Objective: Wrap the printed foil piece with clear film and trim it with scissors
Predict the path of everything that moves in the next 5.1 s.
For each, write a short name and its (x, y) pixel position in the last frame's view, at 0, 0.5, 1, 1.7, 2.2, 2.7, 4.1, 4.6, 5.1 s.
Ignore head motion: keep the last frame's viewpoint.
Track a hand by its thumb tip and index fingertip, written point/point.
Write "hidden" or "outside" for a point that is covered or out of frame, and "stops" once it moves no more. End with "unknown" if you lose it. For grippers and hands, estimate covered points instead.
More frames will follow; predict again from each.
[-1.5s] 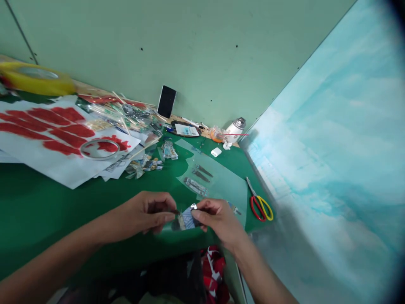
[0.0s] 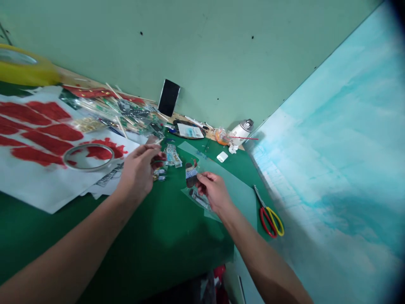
red and yellow scissors: (268, 216) (268, 216) (268, 216) (268, 216) (268, 216) (268, 216) hidden hidden outside
large clear film sheet with prints: (232, 191) (232, 191) (232, 191) (222, 196) (222, 192) hidden (226, 187) (229, 221) (226, 225)
small blue-checked and dark printed cutout: (192, 173) (174, 154) stops
blue and gold printed foil piece in film: hidden hidden hidden (244, 222) (244, 223) hidden (238, 218) (233, 259) (226, 257)
left hand: (165, 151)/(161, 152) (153, 148)/(150, 146) (178, 168)/(181, 164) (191, 182)/(193, 177) unknown
right hand: (196, 175)/(198, 180) (186, 163)/(186, 168) (243, 217)/(237, 218) (257, 252)/(251, 249) (255, 251)/(251, 254) (277, 235)/(266, 237) unknown

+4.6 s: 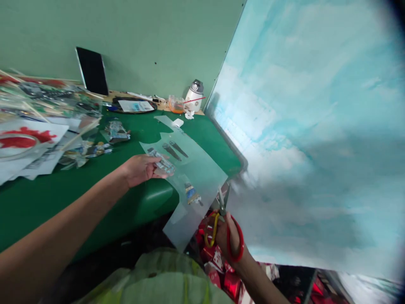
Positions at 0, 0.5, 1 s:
red and yellow scissors: hidden (213, 211) (210, 219)
large clear film sheet with prints: (189, 173) (185, 176) (180, 180)
blue and gold printed foil piece in film: (192, 195) (183, 193) (178, 199)
left hand: (162, 159)/(170, 158) (150, 156)/(146, 153) (148, 217)/(157, 217)

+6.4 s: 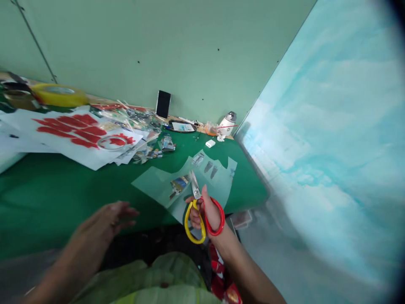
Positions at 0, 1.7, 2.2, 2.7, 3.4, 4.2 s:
red and yellow scissors: (201, 209) (206, 183) (207, 169) (215, 162) (212, 148) (206, 139)
blue and gold printed foil piece in film: (179, 184) (181, 167) (174, 153) (179, 148) (180, 154) (183, 145)
right hand: (210, 185)/(187, 203) (207, 171)/(194, 184) (203, 158)/(198, 171) (208, 164)/(203, 161) (209, 144)/(202, 141) (196, 134)/(202, 130)

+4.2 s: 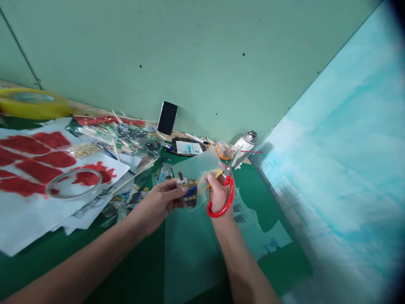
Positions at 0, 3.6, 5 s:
red and yellow scissors: (225, 181) hidden (191, 207)
blue and gold printed foil piece in film: (189, 192) (160, 175) (157, 182)
left hand: (189, 186)/(191, 185) (163, 170)/(165, 167) (165, 177)/(169, 177)

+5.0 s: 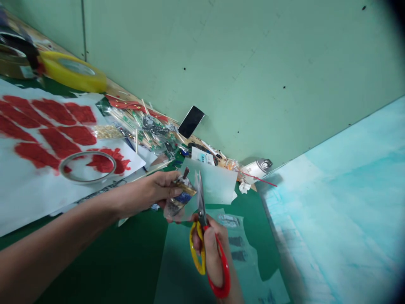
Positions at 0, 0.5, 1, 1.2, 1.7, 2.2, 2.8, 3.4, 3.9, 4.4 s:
red and yellow scissors: (205, 232) (206, 232) (209, 227) (210, 225) (219, 215) (231, 212) (225, 212) (229, 222) (208, 232) (227, 226)
blue and gold printed foil piece in film: (181, 195) (184, 203) (185, 208) (184, 212) (183, 195) (195, 207) (192, 201) (197, 191) (177, 180) (178, 189)
clear film offcut: hidden hidden hidden hidden (212, 182) (231, 184) hidden hidden (199, 187) hidden
left hand: (191, 193)/(193, 193) (194, 200)/(196, 204) (194, 203)/(193, 207) (195, 207)/(194, 210) (187, 200)/(192, 192) (191, 212)/(195, 212) (192, 197)/(192, 196) (199, 198)/(199, 198) (175, 177)/(193, 167) (176, 193)/(181, 192)
right hand: (206, 226)/(186, 221) (206, 224)/(194, 235) unknown

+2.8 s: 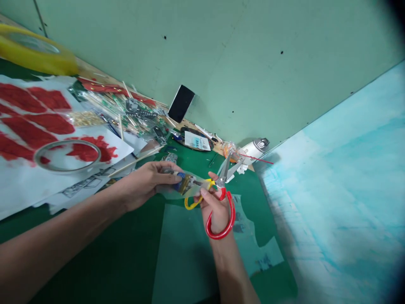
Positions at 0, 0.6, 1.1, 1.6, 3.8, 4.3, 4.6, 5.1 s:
red and yellow scissors: (218, 191) (222, 199) (198, 209) (218, 203) hidden hidden hidden (194, 207)
blue and gold printed foil piece in film: (183, 182) (188, 173) (164, 162) (164, 170) (174, 156) (168, 151) stops
clear film offcut: hidden hidden (186, 167) hidden (171, 213) stops
left hand: (183, 178)/(183, 178) (190, 179)/(191, 180) (160, 159)/(180, 149) (162, 175)/(168, 174) (171, 159)/(174, 158) (169, 154)/(170, 154) (171, 156)/(172, 156) (176, 162)/(174, 165)
right hand: (205, 188)/(211, 175) (207, 188)/(219, 177) (223, 188)/(181, 194) (245, 187)/(200, 187) unknown

